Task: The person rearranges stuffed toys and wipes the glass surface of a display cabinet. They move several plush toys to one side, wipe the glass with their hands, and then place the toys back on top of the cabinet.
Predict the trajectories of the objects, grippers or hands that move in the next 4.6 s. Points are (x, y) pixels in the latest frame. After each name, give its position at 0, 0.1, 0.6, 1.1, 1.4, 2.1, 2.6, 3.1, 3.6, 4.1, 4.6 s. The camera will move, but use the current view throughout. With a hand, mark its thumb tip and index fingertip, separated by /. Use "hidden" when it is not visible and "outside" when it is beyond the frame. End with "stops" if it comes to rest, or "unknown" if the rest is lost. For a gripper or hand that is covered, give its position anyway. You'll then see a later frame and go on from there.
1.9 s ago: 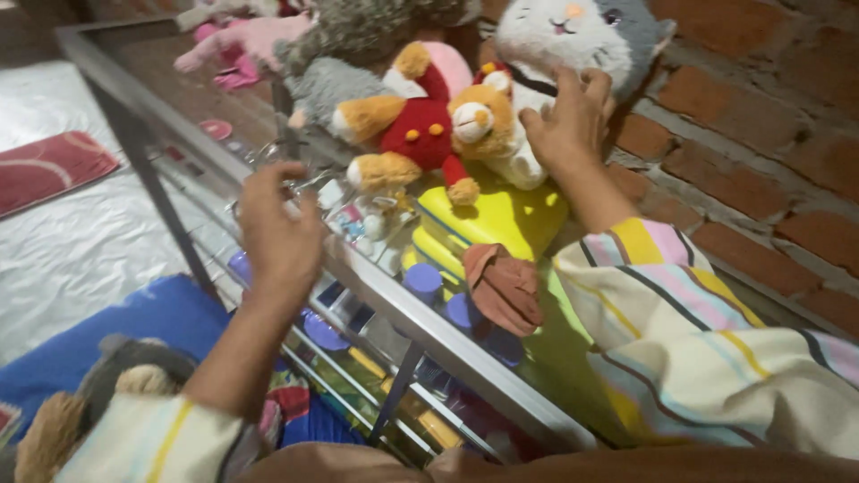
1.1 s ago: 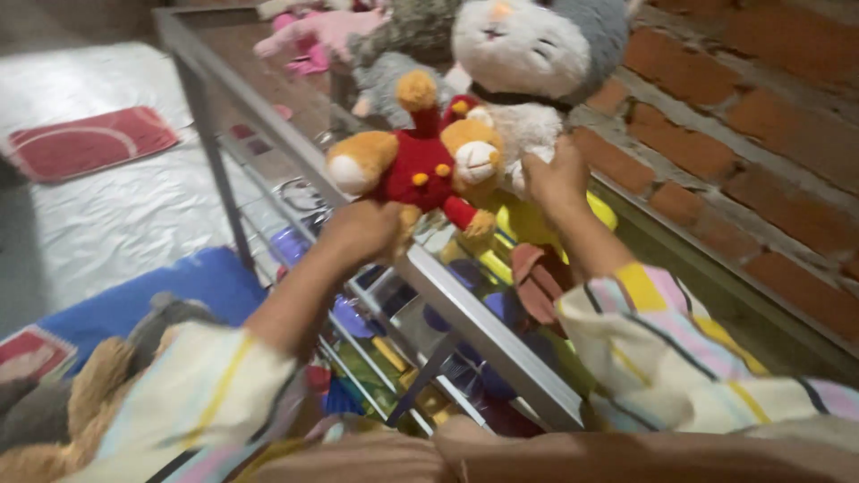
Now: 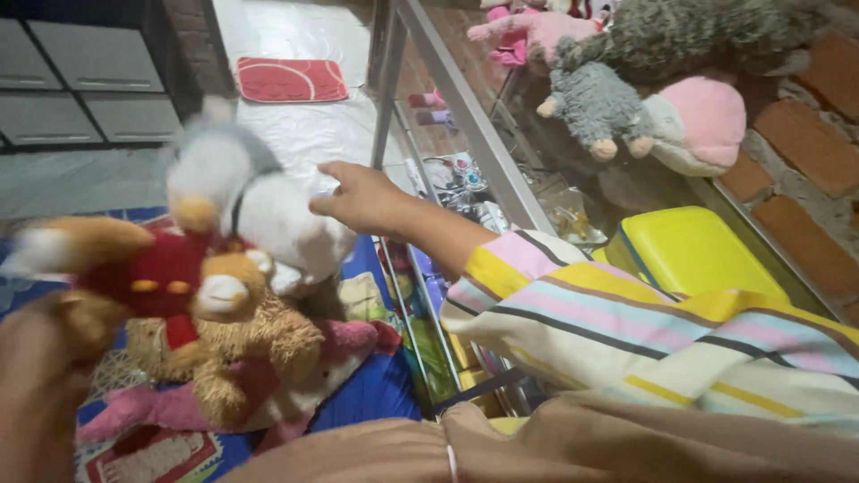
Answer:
orange plush bear in red outfit: (154, 278) (195, 306) (278, 334) (278, 334) (278, 334) (278, 334) (278, 334) (278, 334) hidden hidden hidden
grey and white plush cat: (255, 201) (279, 258) stops
fluffy blue-grey plush with pink feet: (596, 107) (596, 107) (596, 107) (596, 107) (596, 107) (614, 128) (434, 117) (287, 169) (485, 158) outside outside
shaggy grey-brown plush animal: (698, 34) (698, 34) (698, 34) (698, 34) (698, 34) (698, 34) (698, 34) (579, 114) (667, 165) outside outside
reddish-brown wiping cloth: (749, 378) (749, 378) (749, 378) (759, 357) (767, 374) (761, 394) (669, 334) stops
left hand: (89, 285)/(76, 277) (113, 296)/(101, 292) (240, 316)/(229, 319) (409, 175)/(414, 155) (556, 131)/(544, 104) (585, 144)/(570, 152) (389, 135)/(397, 136) (266, 191)/(263, 186) (445, 177)/(429, 176) outside/(835, 411) outside
right hand: (308, 206)/(318, 169) (317, 220)/(321, 199) (453, 231)/(447, 220) (619, 279)/(624, 259) (649, 305)/(648, 292) (652, 308)/(664, 292) (657, 269)/(698, 243) (606, 167)/(629, 141) (676, 232)/(730, 207) outside unknown

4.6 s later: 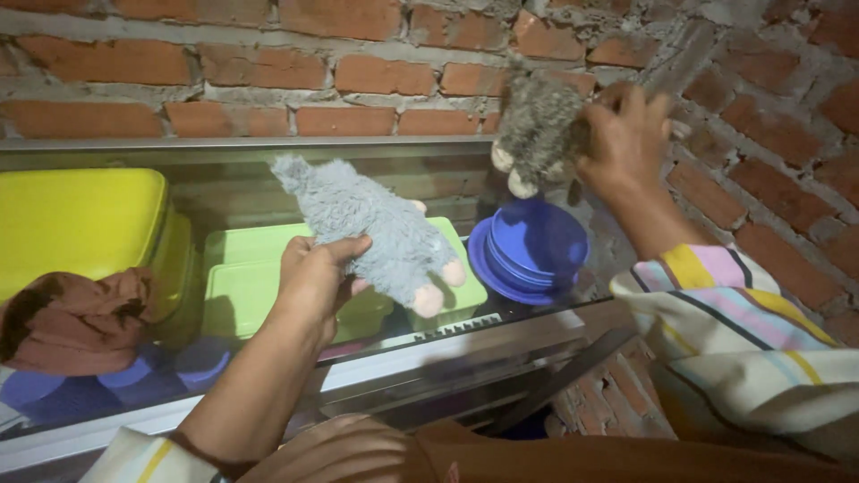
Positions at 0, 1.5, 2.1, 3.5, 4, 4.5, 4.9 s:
fluffy blue-grey plush with pink feet: (373, 231) (530, 212) stops
light pink plush dolphin: outside outside outside outside (86, 188) (422, 162) (437, 178)
reddish-brown wiping cloth: (78, 319) (30, 284) (24, 269) (242, 254) (367, 252) (488, 275) (458, 283)
left hand: (363, 240)/(347, 233) (83, 267)/(7, 259) outside (93, 258)/(87, 249) (139, 256)/(19, 151) (454, 203)/(404, 141) (414, 190)/(405, 164)
right hand: (585, 159)/(582, 121) (199, 277)/(169, 264) (35, 314)/(19, 292) (227, 296)/(203, 287) (354, 278)/(345, 268) (468, 294)/(463, 273) (433, 317)/(429, 301)

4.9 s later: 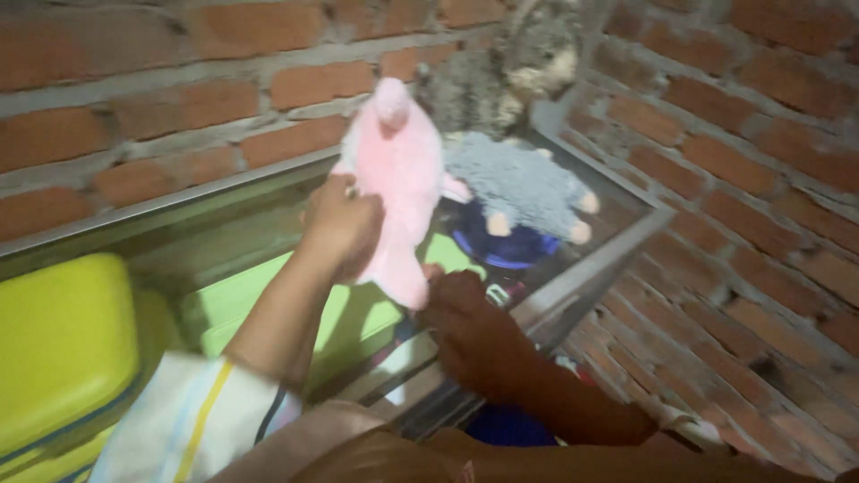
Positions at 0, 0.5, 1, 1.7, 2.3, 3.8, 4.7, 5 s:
light pink plush dolphin: (393, 181) (355, 182) stops
reddish-brown wiping cloth: (450, 284) (161, 307) (110, 285) (149, 284) (32, 341) outside outside outside
left hand: (372, 202)/(351, 176) (60, 403)/outside (35, 422)/outside (32, 417)/outside (74, 376)/(87, 348) outside/(46, 476) outside outside
right hand: (439, 331)/(428, 315) (187, 401)/(152, 383) (110, 347)/(87, 310) (142, 315)/(134, 294) (193, 310)/(200, 267) (166, 316)/(186, 266) stops

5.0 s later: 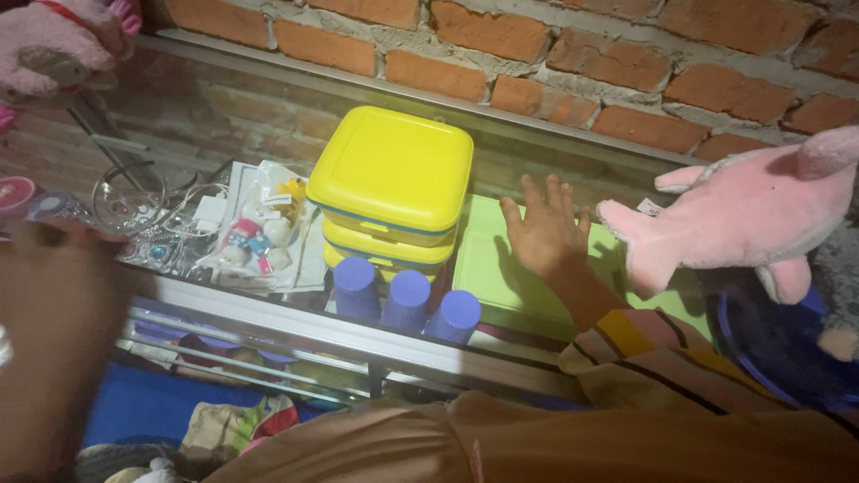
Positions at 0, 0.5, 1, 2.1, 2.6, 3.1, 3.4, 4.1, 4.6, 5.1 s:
reddish-brown wiping cloth: (81, 241) (84, 246) (361, 292) (240, 138) (469, 158) (393, 95) (546, 127) (481, 147) (430, 163) (447, 184)
left hand: (142, 283)/(112, 249) (138, 252)/(100, 248) (378, 324)/(380, 313) (283, 162)/(274, 137) (492, 191)/(481, 155) (438, 127)/(412, 101) (577, 148)/(555, 115) (389, 109)/(364, 90) (475, 187)/(438, 159) (269, 197)/(220, 169)
right hand: (505, 203)/(529, 177) (504, 204)/(528, 177) (502, 204)/(527, 178) (509, 245)/(526, 208) (508, 242)/(531, 206) (516, 240)/(540, 206) (523, 245)/(542, 206) (518, 243)/(538, 208) (504, 247)/(526, 207) (402, 218)/(421, 179)

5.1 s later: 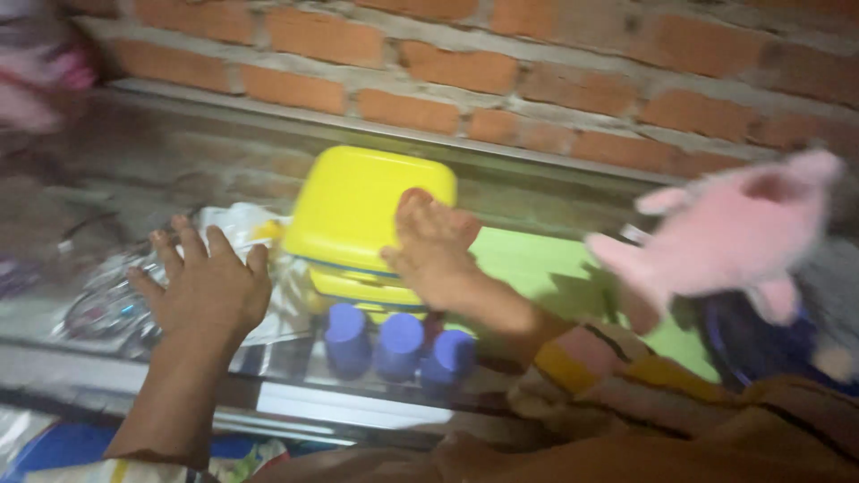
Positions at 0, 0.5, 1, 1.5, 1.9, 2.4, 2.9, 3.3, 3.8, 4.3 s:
reddish-brown wiping cloth: (436, 217) (338, 151) (261, 180) (258, 175) (256, 179) (257, 178) (262, 174) (254, 168) hidden hidden
pink plush animal with red collar: (27, 91) (27, 91) (27, 91) (48, 120) outside outside outside (83, 157) (379, 269) (390, 277)
pink Hello Kitty backpack with beige and red plush: (47, 47) (47, 47) (47, 47) (47, 47) (47, 47) (8, 87) (57, 79) (39, 151) (309, 220) (330, 226)
left hand: (259, 248)/(206, 223) (250, 252)/(202, 222) (72, 157)/outside (62, 166)/(20, 119) (19, 171)/outside outside (19, 137)/(5, 116) (189, 174)/(159, 150) (406, 254)/(389, 223) (339, 231)/(340, 197)
right hand: (394, 255)/(410, 214) (301, 184)/(305, 154) (227, 234)/(225, 193) (225, 231)/(220, 190) (225, 232)/(220, 194) (230, 230)/(220, 193) (231, 229)/(223, 192) (273, 200)/(241, 168) (415, 234)/(428, 203) (421, 238)/(434, 213)

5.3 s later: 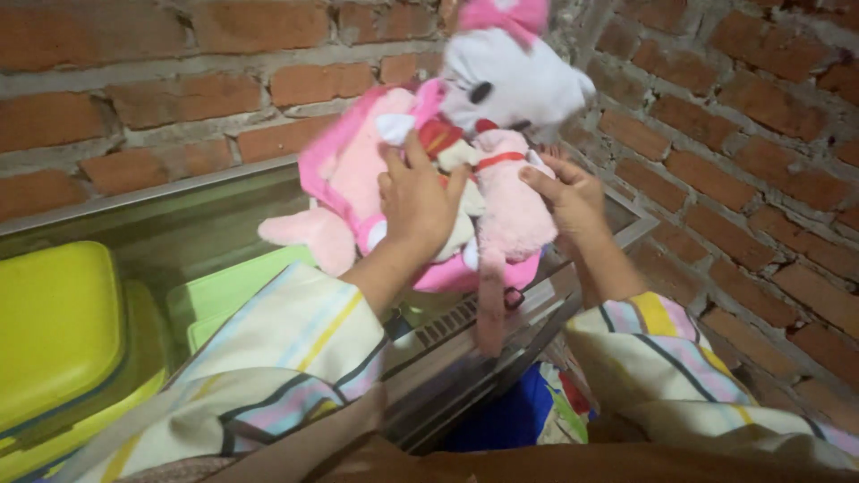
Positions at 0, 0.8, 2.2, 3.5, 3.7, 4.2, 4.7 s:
reddish-brown wiping cloth: (553, 156) (508, 44) (127, 255) outside outside outside (40, 441)
pink plush animal with red collar: (510, 201) (511, 237) (511, 237) (511, 237) (511, 237) (511, 237) hidden
pink Hello Kitty backpack with beige and red plush: (450, 174) (434, 201) stops
left hand: (469, 170)/(412, 124) (248, 311)/(210, 273) outside outside outside outside outside/(31, 456)
right hand: (525, 175)/(528, 157) (522, 43)/(525, 25) (111, 278)/(109, 235) (77, 328)/(74, 298) (92, 337)/(109, 287) (71, 346)/(96, 290) (72, 347)/(97, 292)

